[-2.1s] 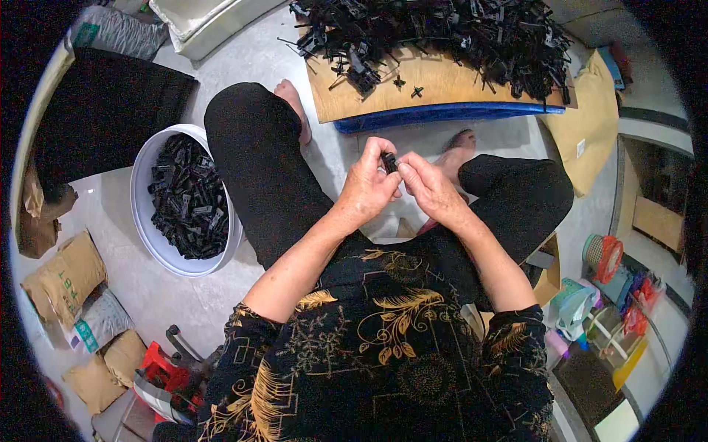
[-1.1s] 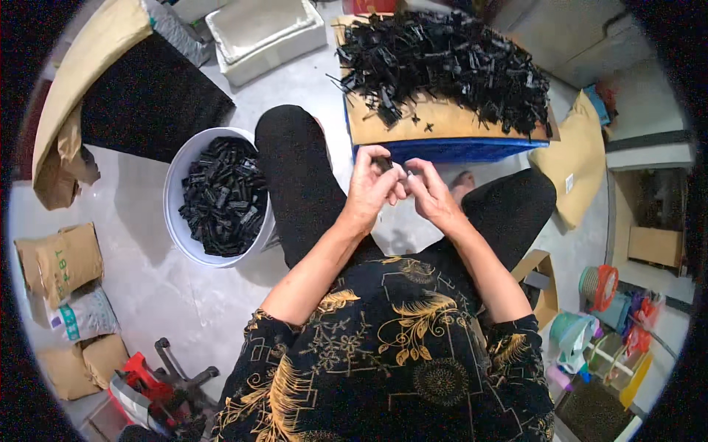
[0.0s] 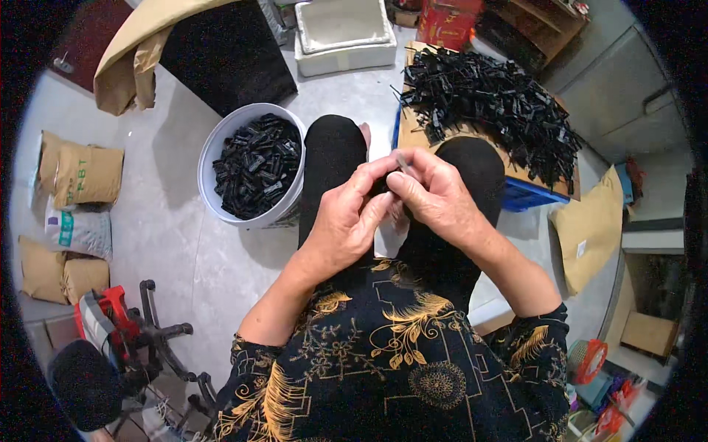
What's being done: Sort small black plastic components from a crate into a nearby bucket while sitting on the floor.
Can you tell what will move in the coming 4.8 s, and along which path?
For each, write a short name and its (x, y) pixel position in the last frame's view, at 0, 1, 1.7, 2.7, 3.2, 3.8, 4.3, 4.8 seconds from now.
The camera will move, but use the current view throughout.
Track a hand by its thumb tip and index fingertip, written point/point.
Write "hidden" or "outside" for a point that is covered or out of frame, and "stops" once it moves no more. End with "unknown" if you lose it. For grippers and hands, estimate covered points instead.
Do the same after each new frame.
black plastic component: (382, 183) (336, 187) hidden hidden hidden hidden hidden hidden
black plastic component: hidden hidden hidden (469, 140) (437, 197) (425, 201) (420, 203) (415, 197)
small metal trimming blade: (403, 165) hidden hidden hidden hidden (437, 220) hidden hidden
left hand: (389, 198)/(396, 163) (334, 194)/(335, 163) (249, 147)/(254, 129) (441, 171)/(428, 144) (447, 207)/(443, 188) (434, 208)/(431, 193) (425, 214)/(424, 201) (415, 204)/(416, 188)
right hand: (389, 178)/(383, 167) (341, 186)/(325, 171) (471, 154)/(471, 149) (479, 160)/(480, 155) (449, 223)/(448, 213) (441, 222)/(441, 215) (430, 204)/(426, 208) (422, 200)/(419, 202)

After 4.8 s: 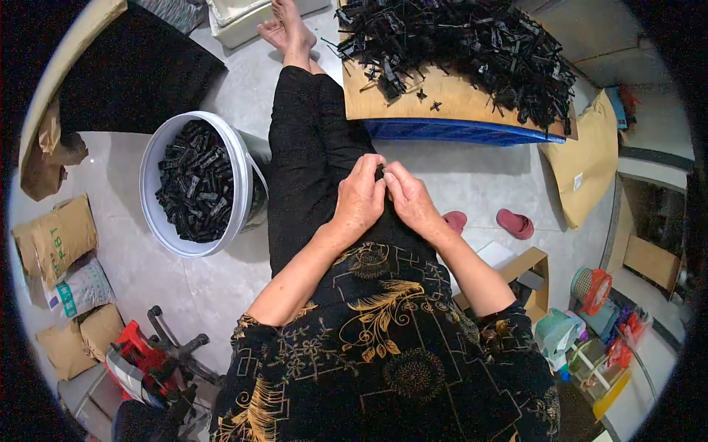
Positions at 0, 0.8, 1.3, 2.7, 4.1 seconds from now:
black plastic component: (379, 172) (404, 194) (401, 173) (364, 143) hidden
small metal trimming blade: hidden (420, 169) hidden hidden (430, 146)
left hand: (381, 181)/(379, 162) (407, 193)/(417, 169) (400, 182)/(404, 158) (365, 151)/(367, 130) (420, 146)/(408, 124)
right hand: (389, 175)/(386, 176) (415, 180)/(406, 179) (415, 168)/(401, 163) (370, 144)/(362, 143) (422, 151)/(420, 148)

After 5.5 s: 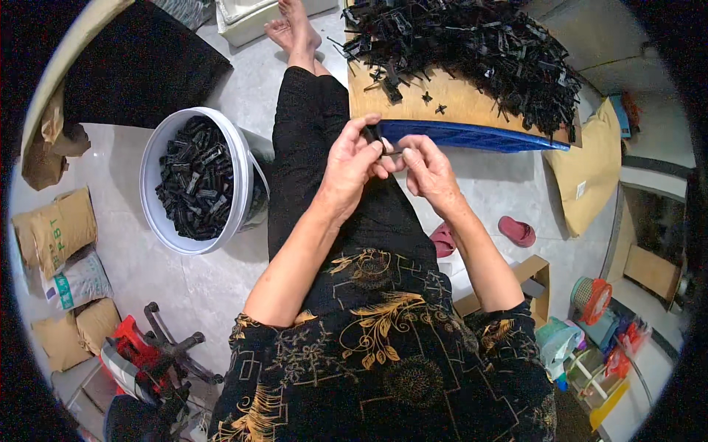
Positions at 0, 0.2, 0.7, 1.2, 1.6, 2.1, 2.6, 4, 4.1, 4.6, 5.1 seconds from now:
black plastic component: (373, 136) (379, 146) (419, 179) (401, 153) (395, 150) (396, 156) (408, 145) (296, 159) hidden hidden hidden
black plastic component: (392, 91) (392, 91) (392, 91) (392, 91) (392, 91) (392, 91) (392, 91) (392, 91) (393, 88) (424, 85) (418, 103)
small metal trimming blade: hidden (428, 147) (436, 153) hidden hidden hidden hidden hidden hidden hidden (436, 107)
left hand: (383, 145)/(380, 121) (384, 148)/(383, 125) (425, 177)/(431, 155) (401, 166)/(405, 141) (396, 160)/(398, 136) (394, 165)/(400, 144) (412, 144)/(412, 134) (288, 138)/(296, 141) (213, 145)/(223, 146) (260, 132)/(264, 127) (385, 123)/(397, 129)
right hand: (407, 149)/(401, 151) (415, 152)/(410, 153) (426, 167)/(416, 164) (419, 155)/(403, 152) (404, 153)/(391, 147) (399, 158)/(392, 154) (431, 108)/(436, 95) (395, 107)/(409, 92) (394, 103)/(410, 90) (436, 89)/(439, 95) (433, 114)/(429, 116)

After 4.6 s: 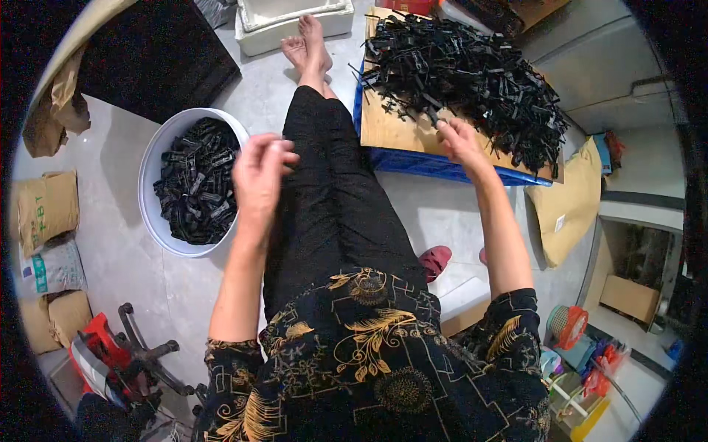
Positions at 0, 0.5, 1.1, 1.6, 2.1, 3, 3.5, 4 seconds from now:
black plastic component: (429, 119) (423, 136) (379, 213) (367, 213) (373, 217) (345, 182) (374, 216) (381, 205)
small metal trimming blade: hidden (436, 140) hidden hidden hidden (382, 184) (389, 177) (391, 187)
left hand: (276, 144)/(280, 140) (393, 151)/(401, 157) (377, 204)/(389, 188) (380, 220)/(372, 199) (382, 223)/(377, 203) (358, 184)/(348, 156) (369, 210)/(383, 176) (371, 213)/(379, 182)
right hand: (437, 124)/(438, 130) (434, 146)/(429, 148) (401, 208)/(387, 192) (384, 213)/(379, 214) (387, 221)/(384, 221) (385, 185)/(373, 182) (381, 194)/(367, 181) (375, 189)/(369, 177)

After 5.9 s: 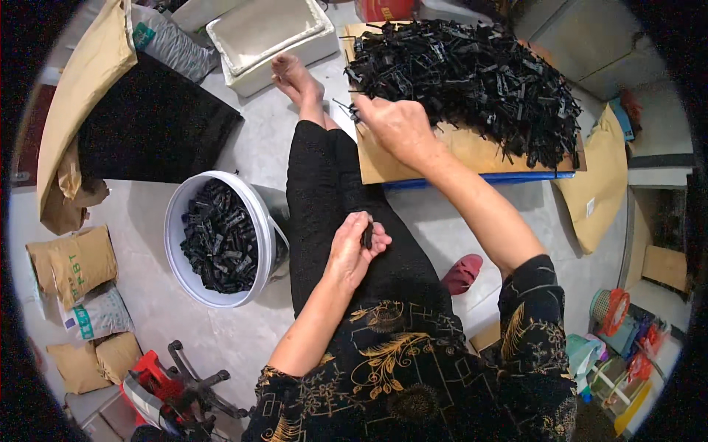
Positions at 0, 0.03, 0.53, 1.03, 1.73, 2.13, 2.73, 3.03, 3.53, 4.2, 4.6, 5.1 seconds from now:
black plastic component: (366, 234) (365, 232) (385, 179) (407, 157) hidden hidden hidden (363, 261) hidden hidden hidden hidden
black plastic component: hidden hidden hidden (441, 107) (407, 212) (398, 232) (393, 218) (375, 218) (406, 237) (406, 201) (398, 194) hidden
left hand: (366, 212)/(372, 217) (363, 212)/(368, 217) (391, 156)/(394, 147) (411, 102)/(436, 115) (420, 231)/(413, 198) (411, 245)/(402, 217) (402, 226)/(396, 204) (375, 221)/(372, 191) (410, 243)/(422, 211) (401, 214)/(403, 187) (391, 205)/(400, 182) (214, 213)/(214, 191)
right hand: (376, 113)/(372, 107) (381, 107)/(378, 100) (430, 84)/(439, 70) (457, 109)/(451, 98) (433, 207)/(425, 195) (419, 242)/(413, 238) (413, 220)/(407, 215) (413, 225)/(403, 218) (414, 231)/(406, 216) (413, 210)/(396, 194) (402, 197)/(388, 185) (452, 100)/(447, 82)

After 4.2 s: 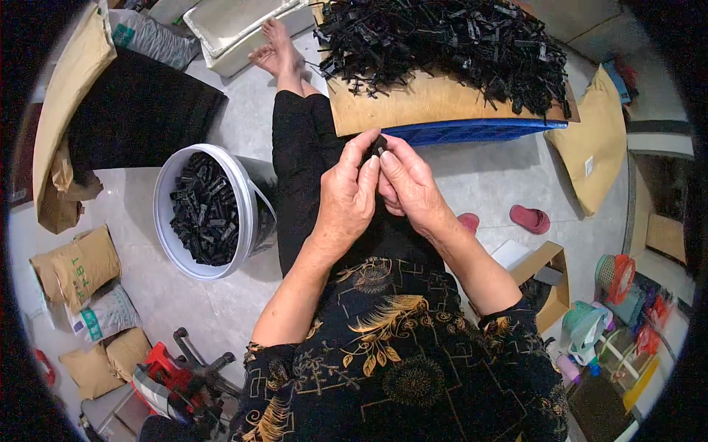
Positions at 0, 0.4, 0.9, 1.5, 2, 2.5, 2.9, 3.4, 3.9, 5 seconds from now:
black plastic component: hidden hidden hidden hidden hidden hidden (305, 209) (320, 232) (317, 230) (291, 206)
small metal trimming blade: hidden hidden hidden (472, 26) (447, 19) (435, 63) hidden hidden hidden hidden
left hand: (374, 159)/(374, 132) (364, 152)/(370, 127) (195, 181)/(194, 160) (246, 105)/(221, 56) (263, 36)/(263, 23) (253, 219)/(207, 182) (328, 229)/(298, 191) (335, 241)/(320, 214) (334, 240)/(319, 217) (300, 210)/(292, 193)
right hand: (386, 153)/(370, 142) (374, 142)/(360, 134) (421, 48)/(414, 31) (455, 29)/(451, 30) (436, 20)/(429, 21) (433, 73)/(421, 76) (319, 211)/(317, 214) (324, 234)/(320, 230) (330, 233)/(330, 233) (328, 203)/(324, 202)

